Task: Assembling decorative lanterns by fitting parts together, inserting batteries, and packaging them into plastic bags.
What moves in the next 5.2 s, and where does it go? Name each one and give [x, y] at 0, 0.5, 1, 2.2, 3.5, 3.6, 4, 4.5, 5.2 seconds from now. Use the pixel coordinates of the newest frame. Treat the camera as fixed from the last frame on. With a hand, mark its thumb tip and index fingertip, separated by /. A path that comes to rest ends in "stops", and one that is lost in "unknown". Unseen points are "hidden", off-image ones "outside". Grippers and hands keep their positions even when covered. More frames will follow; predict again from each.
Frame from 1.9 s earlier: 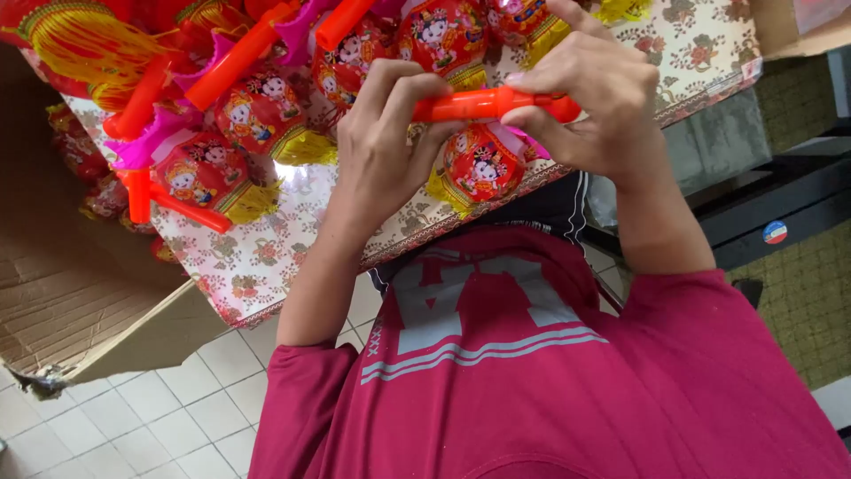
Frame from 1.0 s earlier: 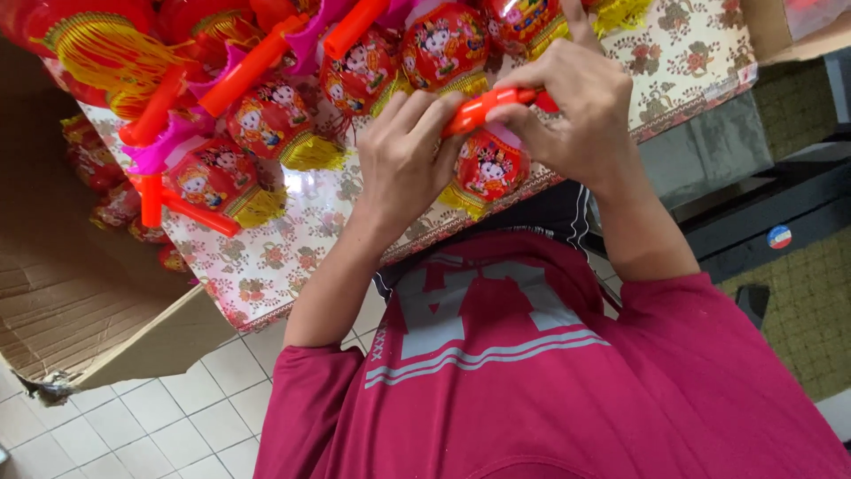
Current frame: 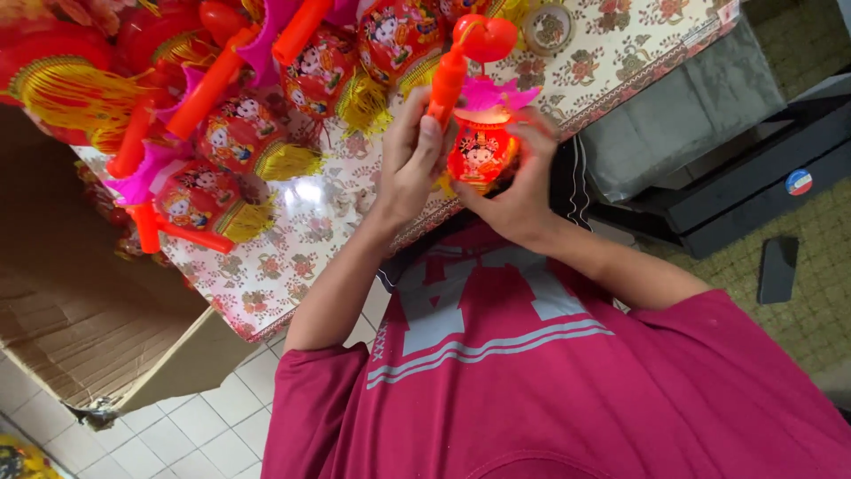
red lantern with pink roof and heart ornament: [483, 146] [529, 100] [493, 113] [439, 150] [441, 131] [439, 133] [433, 122] [471, 129] [578, 98]
orange handle tube: [441, 101] [390, 105] [412, 90] [351, 109] [399, 112] [399, 114] [356, 117] [409, 124] [375, 69]
blue and white battery: hidden hidden hidden hidden hidden hidden [380, 76] [426, 117] [541, 19]
left hand: [433, 118]/[461, 108] [376, 95]/[417, 92] [443, 102]/[404, 77] [364, 113]/[350, 65] [432, 122]/[409, 88] [426, 121]/[410, 96] [348, 94]/[389, 93] [412, 129]/[423, 101] [376, 67]/[389, 48]
right hand: [456, 178]/[510, 130] [484, 141]/[591, 79] [468, 156]/[503, 90] [373, 72]/[362, 90] [410, 107]/[400, 78] [407, 101]/[402, 89] [420, 70]/[420, 53] [418, 125]/[403, 99] [547, 45]/[548, 31]

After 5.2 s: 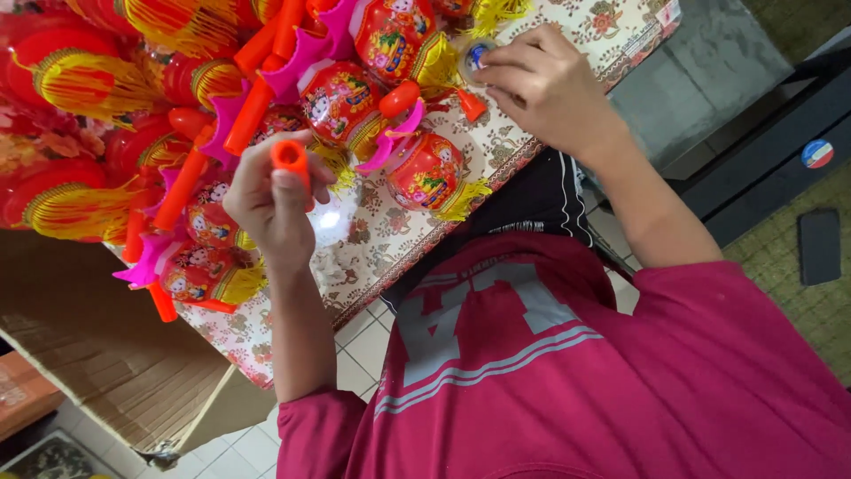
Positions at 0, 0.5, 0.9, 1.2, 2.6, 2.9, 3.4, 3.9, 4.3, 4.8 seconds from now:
red lantern with pink roof and heart ornament: [423, 169] [423, 169] [423, 169] [423, 169] [377, 192] [326, 215] [329, 212] stops
orange handle tube: [290, 165] [382, 100] [399, 99] [382, 83] [432, 63] [369, 30] [309, 145] [306, 160] [284, 163] [286, 157]
blue and white battery: hidden [459, 109] [463, 111] [522, 39] [424, 90] stops
left hand: [282, 169]/[306, 139] [434, 101]/[447, 114] [443, 97]/[456, 109] [419, 97]/[377, 58] [335, 172]/[313, 165] [297, 170]/[272, 140] [298, 166]/[267, 143] [276, 144]/[264, 151] [292, 184]/[253, 153] [275, 147]/[252, 139]
right hand: [480, 87]/[476, 76] [474, 124]/[450, 138] [477, 127]/[458, 124] [549, 37]/[542, 36] [425, 64]/[406, 53] [347, 66]/outside [301, 158]/[284, 140] [332, 160]/[324, 126] [341, 161]/[339, 121] [339, 155]/[339, 112]

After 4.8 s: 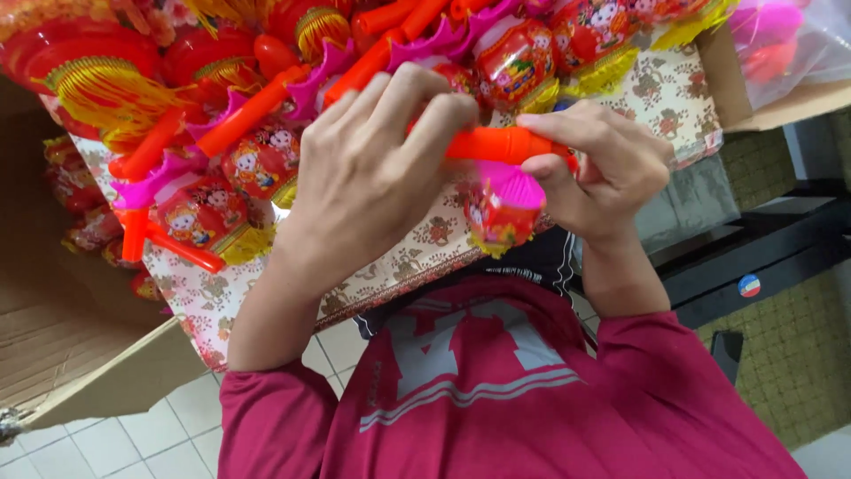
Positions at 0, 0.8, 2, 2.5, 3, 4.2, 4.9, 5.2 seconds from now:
red lantern with pink roof and heart ornament: [503, 208] [521, 193] [498, 154] [452, 129] [374, 86] [461, 85] [465, 97] [506, 116]
orange handle tube: [472, 144] [468, 136] hidden hidden [285, 80] [391, 108] [373, 95] [412, 126]
crumpled white tissue: hidden hidden hidden [363, 249] [464, 161] [546, 114] [569, 98] [628, 118]
left hand: [487, 131]/[463, 115] [504, 154]/[458, 122] unknown
right hand: [527, 161]/[529, 122] [546, 191]/[540, 94] [584, 135]/[605, 151] [413, 250]/[370, 243] [490, 175]/[498, 174] [510, 157]/[516, 126] [555, 130]/[554, 142] [618, 129]/[611, 119]

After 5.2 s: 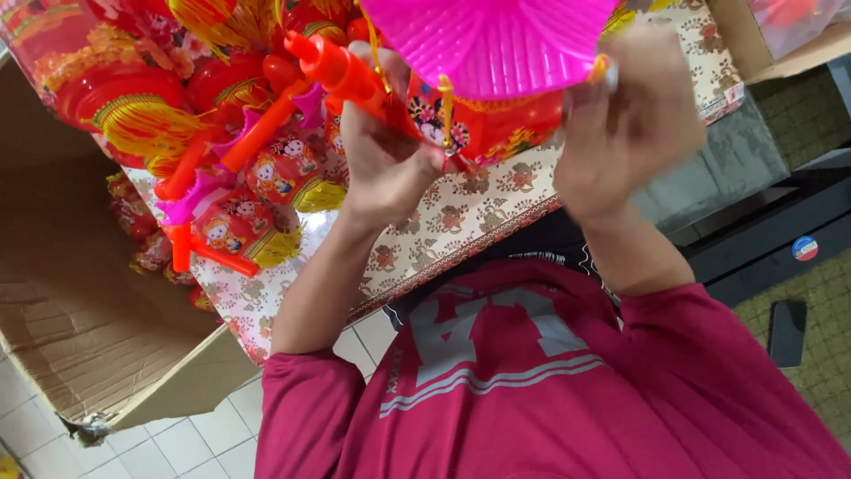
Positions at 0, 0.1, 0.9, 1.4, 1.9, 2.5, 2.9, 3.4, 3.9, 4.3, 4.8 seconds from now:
red lantern with pink roof and heart ornament: [485, 93] [489, 96] [448, 95] [465, 109] [477, 95] [465, 97] [465, 117] [474, 118] [468, 74] [440, 101] [470, 123]
orange handle tube: [392, 112] [395, 114] [369, 62] [364, 86] [387, 76] [356, 55] [362, 80] [376, 83] [405, 125] [352, 124] [362, 144]
crumpled white tissue: [598, 77] [585, 128] [554, 88] [546, 143] [564, 115] [556, 147] [565, 142] [593, 72] [524, 91] [519, 151] [579, 122]
left hand: [438, 144]/[407, 98] [444, 149]/[409, 100] [407, 146]/[409, 63] [429, 173]/[396, 58] [419, 187]/[420, 55] [437, 139]/[405, 62] [444, 144]/[423, 71] [453, 150]/[437, 74] [432, 122]/[432, 64] [402, 137]/[413, 79] [429, 154]/[425, 113]
right hand: [585, 88]/[587, 81] [592, 102]/[588, 91] [543, 137]/[562, 116] [571, 131]/[565, 125] [571, 140]/[567, 115] [556, 174]/[568, 154] [585, 162]/[580, 137] [596, 117]/[593, 76] [518, 137]/[542, 105] [510, 196]/[531, 183] [583, 147]/[587, 141]

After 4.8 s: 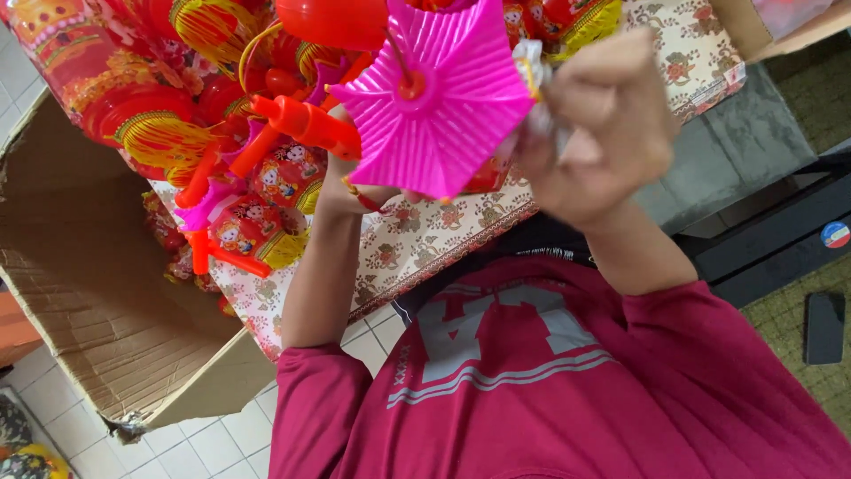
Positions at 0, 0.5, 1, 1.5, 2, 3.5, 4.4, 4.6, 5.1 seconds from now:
red lantern with pink roof and heart ornament: [445, 113] [438, 150] [483, 102] [468, 86] [477, 113] [486, 152] [463, 88] [420, 73] [465, 63]
orange handle tube: [343, 138] [335, 164] [379, 201] [388, 170] [423, 218] [444, 215] [405, 171] [365, 153] [393, 126]
crumpled white tissue: [536, 100] [535, 122] [538, 104] [549, 96] [531, 84] [494, 116] [544, 98] [557, 93] [510, 151]
left hand: [408, 144]/[401, 106] [423, 136]/[410, 122] [393, 105]/[400, 35] [436, 118]/[403, 66] [453, 135]/[426, 74] [484, 182]/[491, 121] [468, 135]/[429, 59] [446, 128]/[387, 38] [480, 130]/[422, 38]
right hand: [540, 124]/[548, 119] [539, 126]/[541, 127] [536, 135]/[550, 134] [529, 101]/[543, 106] [536, 84]/[534, 93] [503, 144]/[502, 134] unknown

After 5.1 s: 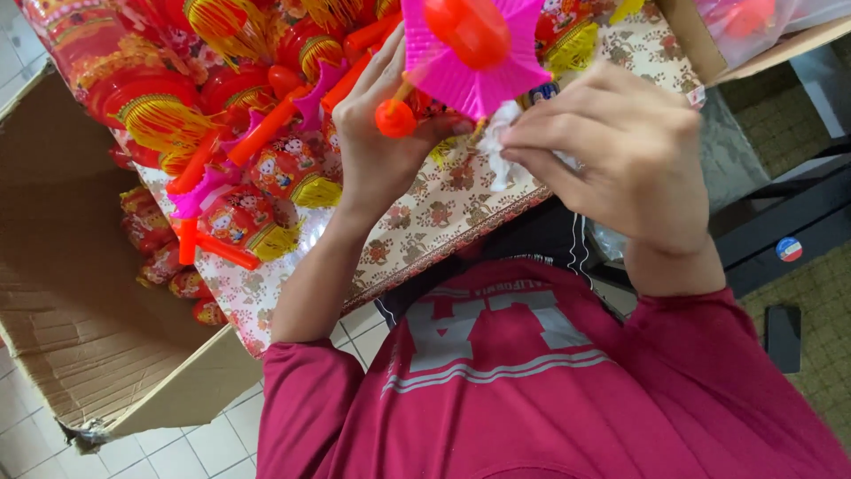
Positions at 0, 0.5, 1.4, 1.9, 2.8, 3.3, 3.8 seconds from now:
red lantern with pink roof and heart ornament: [465, 60] [462, 62] [444, 87] [693, 122] [651, 101] [581, 154] [540, 227]
orange handle tube: [398, 114] [427, 140] [383, 104] [646, 116] [592, 99] [502, 154] [467, 303]
crumpled white tissue: [503, 144] [476, 112] [442, 157] [431, 171] stops
clear plastic bag: hidden hidden hidden hidden [749, 168] [692, 257] [649, 307]
left hand: [477, 122]/[428, 36] [448, 93]/[424, 53] [420, 91]/[400, 100] [696, 111]/[648, 92] [629, 86]/[613, 61] [553, 173]/[545, 133] [495, 229]/[483, 193]
right hand: [496, 132]/[510, 130] [477, 130]/[476, 119] [455, 193]/[449, 173] [723, 156]/[715, 166] [735, 161]/[763, 118] [669, 197]/[670, 204] [570, 200]/[563, 171]

